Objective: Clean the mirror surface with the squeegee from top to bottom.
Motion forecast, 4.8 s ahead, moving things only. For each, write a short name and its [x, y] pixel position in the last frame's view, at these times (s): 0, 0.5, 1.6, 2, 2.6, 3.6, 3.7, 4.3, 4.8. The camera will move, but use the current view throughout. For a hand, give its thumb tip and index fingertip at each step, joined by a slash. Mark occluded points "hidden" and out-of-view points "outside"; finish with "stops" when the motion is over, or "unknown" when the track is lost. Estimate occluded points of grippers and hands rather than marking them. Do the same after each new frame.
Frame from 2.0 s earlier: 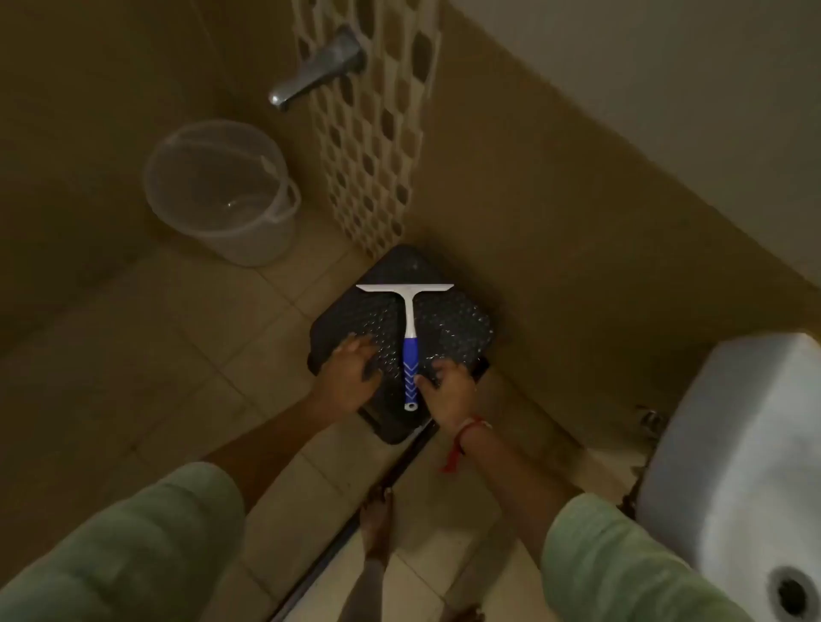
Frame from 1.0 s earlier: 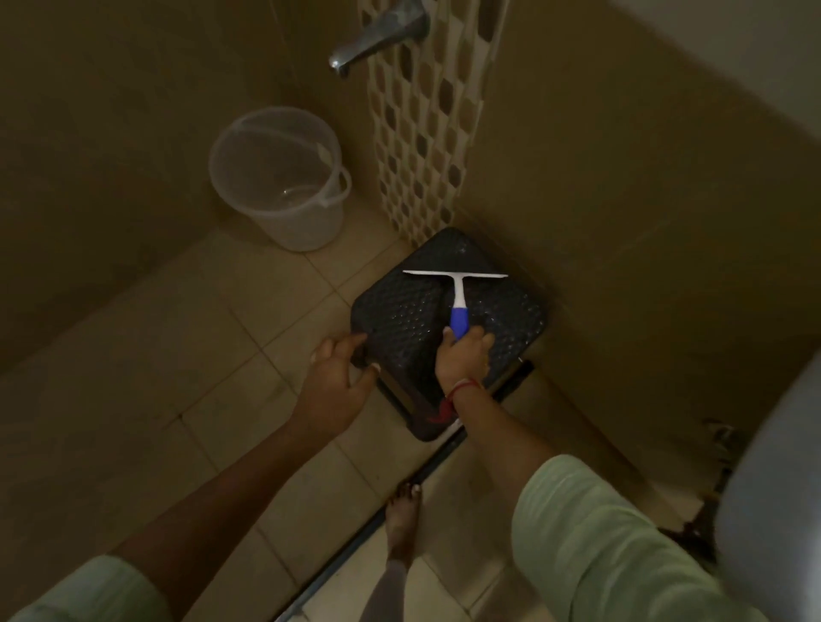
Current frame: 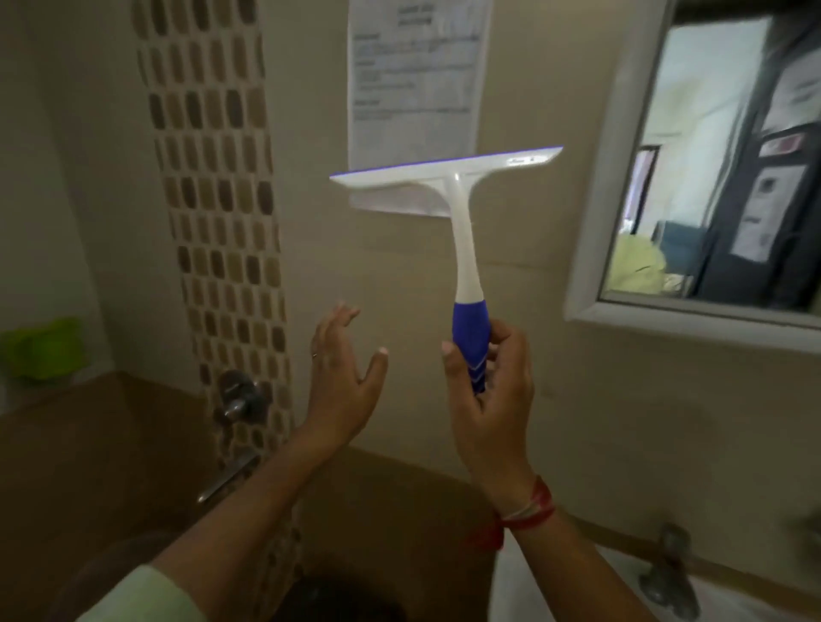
white squeegee with blue handle: [464, 250] outside outside outside outside outside outside outside outside
left hand: [382, 347]/[356, 305] [579, 170]/[559, 111] [646, 55]/outside [643, 62]/outside [639, 61]/outside [641, 65]/[631, 5] stops
right hand: [448, 343]/[469, 333] [764, 133]/outside outside outside outside [797, 92]/outside [800, 76]/outside [780, 139]/outside [765, 172]/outside

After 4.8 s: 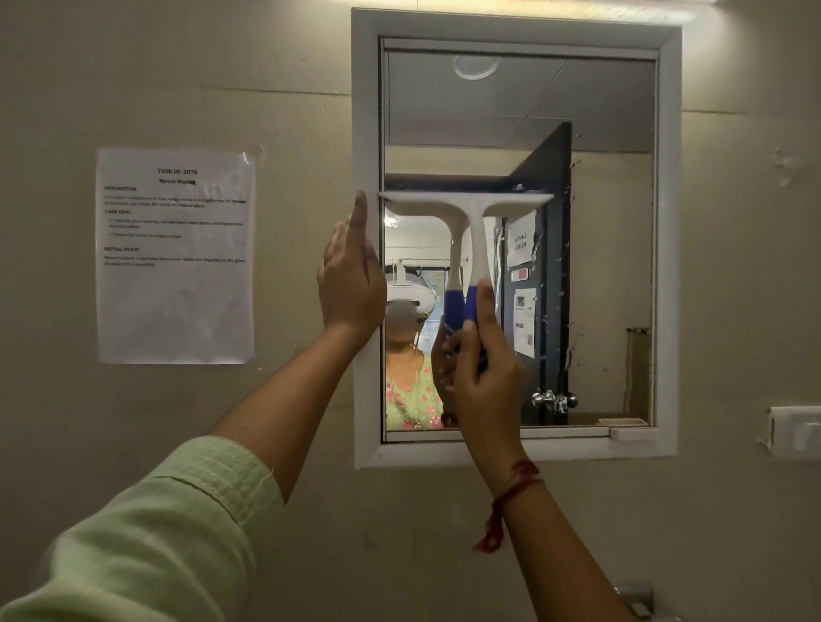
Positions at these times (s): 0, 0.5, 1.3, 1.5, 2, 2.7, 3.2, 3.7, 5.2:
white squeegee with blue handle: [478, 249] [477, 255] [476, 334] [478, 299] [476, 333] [478, 416] [480, 443] [479, 467] [480, 492]
right hand: [465, 327]/[486, 279] [465, 332]/[486, 288] [460, 414]/[486, 367] [464, 378]/[487, 331] [466, 413]/[487, 365] [456, 514]/[479, 462] [461, 543]/[484, 490] [461, 565]/[482, 508] [470, 599]/[490, 539]

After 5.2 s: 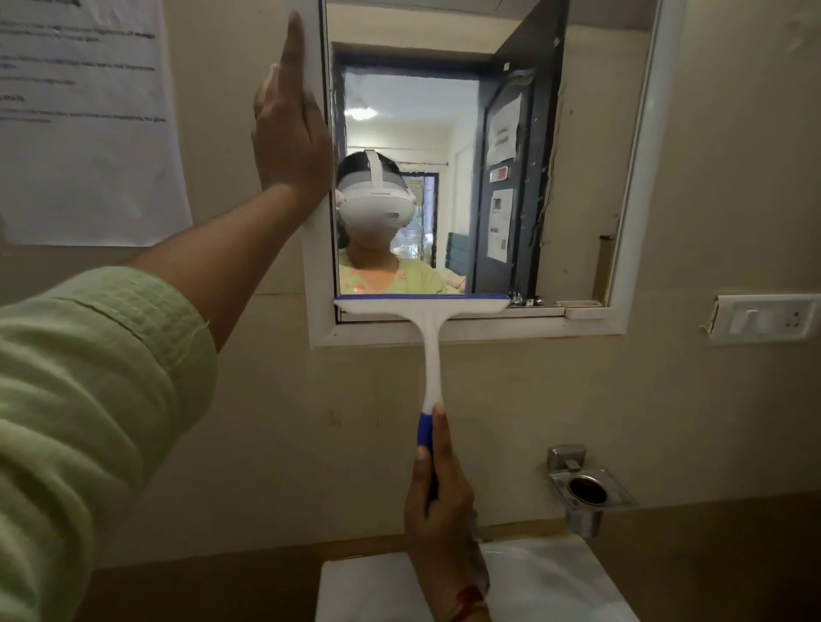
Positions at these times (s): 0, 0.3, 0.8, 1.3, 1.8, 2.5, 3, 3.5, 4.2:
white squeegee with blue handle: [431, 360] [433, 331] [448, 336] [440, 346] [477, 324] outside outside outside outside
right hand: [415, 449]/[438, 401] [415, 423]/[435, 373] [433, 425]/[452, 378] [423, 436]/[447, 389] [442, 427]/[475, 381] [554, 68]/[601, 2] outside [538, 4]/outside [522, 86]/[560, 17]

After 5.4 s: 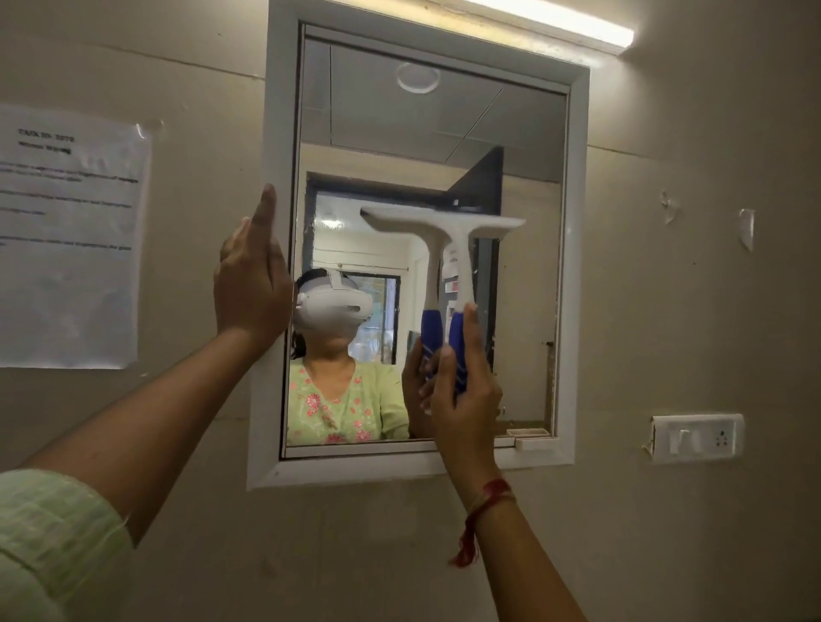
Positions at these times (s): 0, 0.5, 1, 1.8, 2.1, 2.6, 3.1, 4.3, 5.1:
white squeegee with blue handle: [463, 269] [457, 314] [464, 359] [481, 335] [474, 406] [479, 410] [472, 436] [469, 434] [473, 452]
right hand: [442, 349]/[469, 305] [436, 401]/[461, 355] [445, 446]/[473, 400] [456, 418]/[486, 377] [453, 503]/[480, 455] [456, 504]/[483, 455] [452, 534]/[479, 480] [451, 542]/[479, 486] [453, 557]/[481, 502]

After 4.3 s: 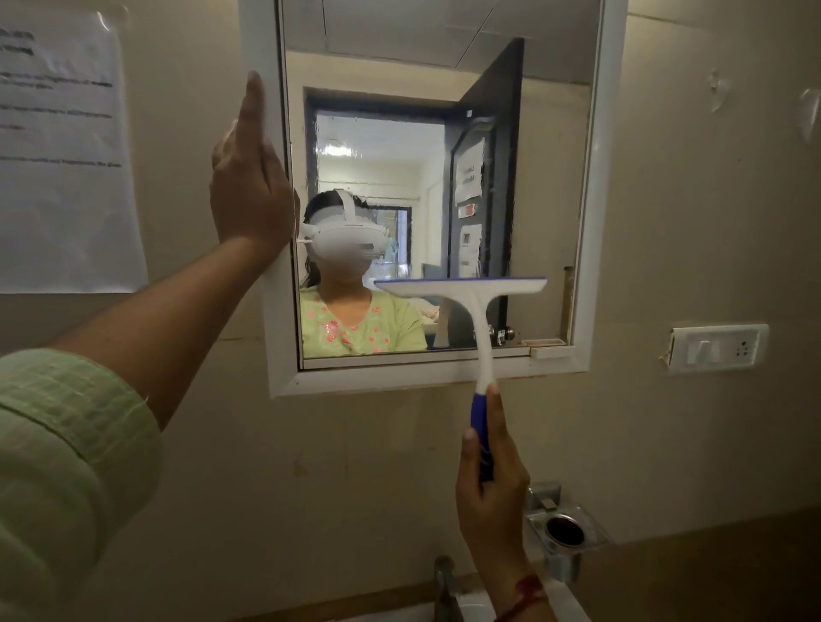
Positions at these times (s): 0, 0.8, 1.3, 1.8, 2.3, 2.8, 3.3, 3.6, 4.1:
white squeegee with blue handle: [484, 340] [488, 357] [498, 365] [495, 379] [506, 330] [558, 17] outside outside outside
right hand: [466, 437]/[494, 388] [468, 450]/[495, 403] [473, 459]/[504, 414] [479, 480]/[504, 426] [492, 432]/[515, 379] [544, 128]/[571, 68] [555, 52]/outside [550, 52]/[578, 2] [547, 96]/[577, 40]

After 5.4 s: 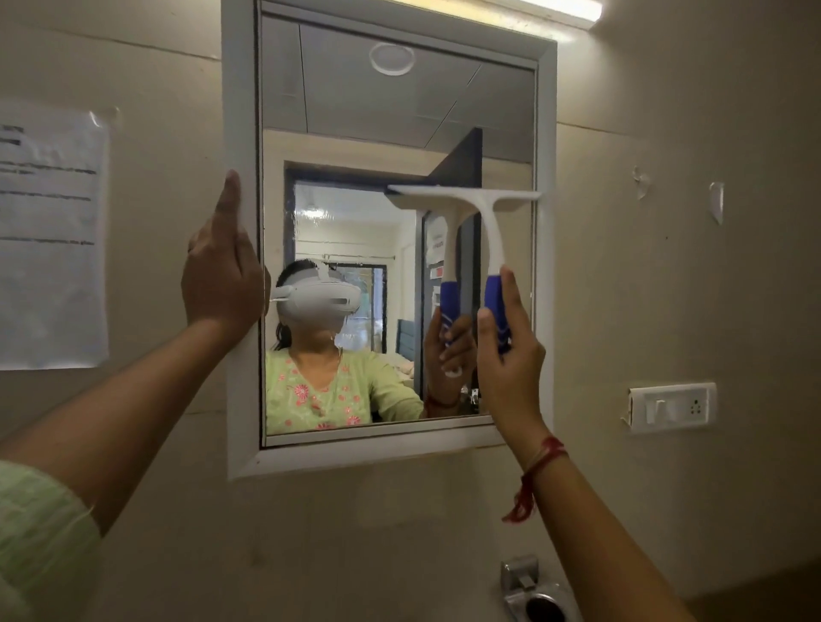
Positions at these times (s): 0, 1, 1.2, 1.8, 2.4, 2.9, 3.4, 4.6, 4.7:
white squeegee with blue handle: [494, 236] [493, 303] [488, 344] [488, 379] [487, 376] [489, 386] [488, 408] [490, 449] [491, 465]
right hand: [483, 312]/[509, 269] [481, 380]/[506, 339] [470, 431]/[497, 392] [471, 465]/[499, 424] [472, 466]/[497, 421] [473, 474]/[497, 427] [473, 500]/[499, 453] [469, 544]/[500, 502] [477, 568]/[503, 515]

